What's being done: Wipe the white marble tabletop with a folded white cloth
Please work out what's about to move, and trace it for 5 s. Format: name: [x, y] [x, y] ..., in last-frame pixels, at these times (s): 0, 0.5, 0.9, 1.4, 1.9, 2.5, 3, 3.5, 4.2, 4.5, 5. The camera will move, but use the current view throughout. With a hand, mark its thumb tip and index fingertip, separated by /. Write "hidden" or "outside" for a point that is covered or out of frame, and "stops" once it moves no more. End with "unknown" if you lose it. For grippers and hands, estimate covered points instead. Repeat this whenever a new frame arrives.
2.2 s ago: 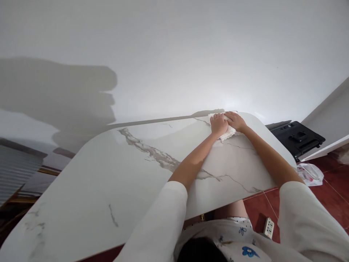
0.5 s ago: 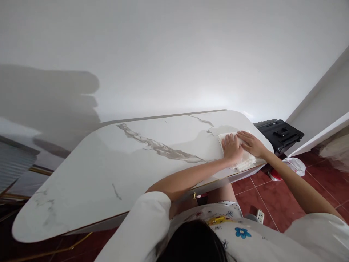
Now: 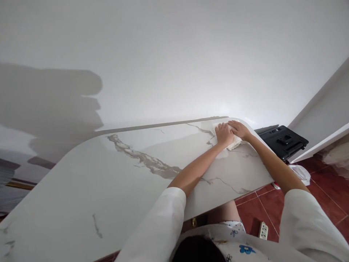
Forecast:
folded white cloth: [229, 135] [220, 124] [222, 127] [240, 156] [258, 154] [240, 128] [226, 124] [189, 131] [126, 141] [107, 144] [87, 152]
left hand: [230, 129]/[228, 124] [221, 118]/[222, 117] [223, 122]/[223, 118] [241, 150]/[239, 141] [261, 148]/[258, 141] [242, 122]/[243, 119] [228, 120]/[229, 117] [187, 125]/[191, 120] [121, 134]/[129, 128] [101, 137]/[110, 130] [81, 146]/[93, 137]
right hand: [231, 130]/[226, 123] [223, 118]/[219, 116] [225, 121]/[221, 117] [244, 149]/[239, 140] [261, 147]/[256, 139] [244, 123]/[241, 118] [230, 120]/[228, 116] [190, 125]/[190, 120] [123, 134]/[130, 130] [102, 138]/[111, 132] [83, 146]/[91, 138]

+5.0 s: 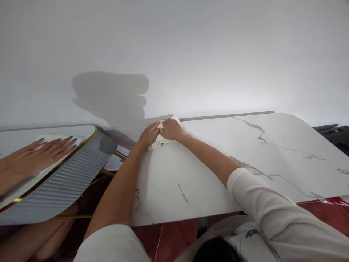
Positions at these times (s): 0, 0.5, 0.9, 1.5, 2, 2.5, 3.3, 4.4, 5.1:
folded white cloth: [161, 134] [152, 160] [144, 203] [172, 175] [181, 141] [183, 129] [182, 144] [202, 157] [192, 127]
left hand: [158, 129]/[163, 123] [149, 152]/[153, 142] [138, 200]/[141, 178] [168, 165]/[170, 152] [178, 134]/[180, 127] [182, 123]/[184, 118] [180, 139]/[182, 131] [199, 149]/[197, 140] [191, 120]/[193, 117]
right hand: [160, 129]/[163, 124] [151, 153]/[156, 143] [140, 201]/[145, 179] [171, 166]/[171, 154] [181, 135]/[181, 128] [183, 123]/[184, 120] [183, 139]/[184, 131] [201, 151]/[199, 141] [193, 120]/[193, 118]

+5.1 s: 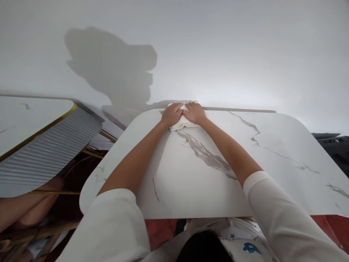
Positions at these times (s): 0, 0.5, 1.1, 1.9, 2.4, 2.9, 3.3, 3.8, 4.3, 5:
folded white cloth: [183, 116] [183, 119] [171, 171] [203, 154] [198, 122] [198, 115] [198, 123] [192, 159] [216, 176] [215, 127]
left hand: [181, 109]/[185, 105] [181, 112]/[186, 107] [169, 162]/[174, 145] [201, 147]/[204, 135] [198, 117]/[201, 110] [197, 108]/[199, 105] [197, 118]/[200, 112] [189, 153]/[191, 141] [213, 168]/[213, 152] [213, 121]/[216, 115]
right hand: [183, 110]/[185, 107] [184, 112]/[185, 107] [172, 164]/[175, 148] [205, 148]/[203, 135] [200, 117]/[200, 109] [200, 109]/[200, 107] [199, 119]/[201, 110] [193, 155]/[194, 140] [219, 170]/[217, 153] [217, 121]/[215, 114]

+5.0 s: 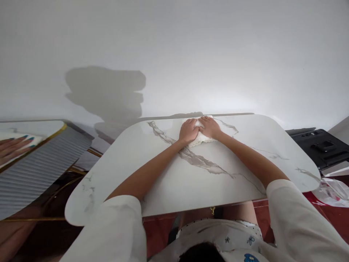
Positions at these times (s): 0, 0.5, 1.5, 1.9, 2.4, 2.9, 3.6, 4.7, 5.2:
folded white cloth: [200, 132] [198, 123] [198, 165] [211, 174] [211, 135] [208, 123] [212, 140] [222, 137] [217, 123]
left hand: [197, 126]/[199, 121] [195, 116]/[198, 115] [195, 161]/[196, 148] [207, 169]/[208, 154] [209, 131]/[210, 124] [207, 118]/[208, 115] [210, 137]/[211, 129] [221, 133]/[223, 127] [217, 119]/[220, 115]
right hand: [200, 127]/[198, 120] [198, 117]/[198, 115] [199, 161]/[198, 147] [212, 168]/[208, 153] [212, 130]/[209, 123] [210, 117]/[207, 114] [214, 136]/[212, 127] [224, 132]/[220, 126] [220, 118]/[217, 114]

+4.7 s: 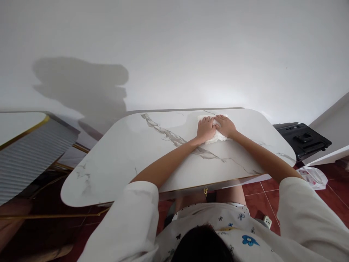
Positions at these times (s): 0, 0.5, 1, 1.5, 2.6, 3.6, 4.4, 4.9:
folded white cloth: [214, 129] [210, 117] [210, 117] [211, 137] [223, 130] [218, 116] [228, 155] [235, 142]
left hand: [213, 124]/[215, 119] [209, 112]/[212, 109] [210, 113]/[213, 109] [209, 133]/[210, 126] [222, 124]/[223, 119] [218, 112]/[220, 109] [228, 152]/[227, 139] [235, 138]/[235, 130]
right hand: [216, 124]/[213, 119] [212, 112]/[210, 108] [213, 113]/[211, 108] [213, 133]/[210, 125] [225, 124]/[222, 118] [221, 112]/[218, 108] [230, 150]/[226, 138] [237, 138]/[234, 128]

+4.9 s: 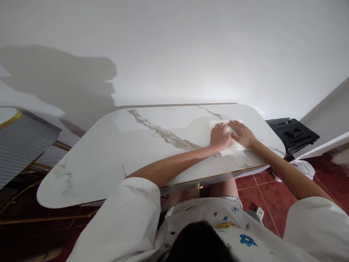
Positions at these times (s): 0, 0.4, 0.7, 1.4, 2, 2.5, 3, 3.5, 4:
folded white cloth: [228, 138] [224, 120] [220, 112] [219, 117] [229, 147] [241, 138] [231, 116] [227, 110] [232, 124]
left hand: [228, 133]/[228, 125] [223, 113]/[225, 110] [220, 107]/[222, 104] [219, 113]/[220, 108] [228, 142]/[228, 132] [243, 134]/[242, 126] [231, 112]/[232, 106] [228, 107]/[230, 102] [234, 121]/[235, 114]
right hand: [230, 133]/[226, 123] [225, 115]/[223, 109] [223, 108]/[221, 103] [222, 113]/[220, 108] [231, 142]/[228, 131] [245, 134]/[242, 125] [234, 111]/[232, 106] [230, 107]/[228, 102] [236, 121]/[234, 113]

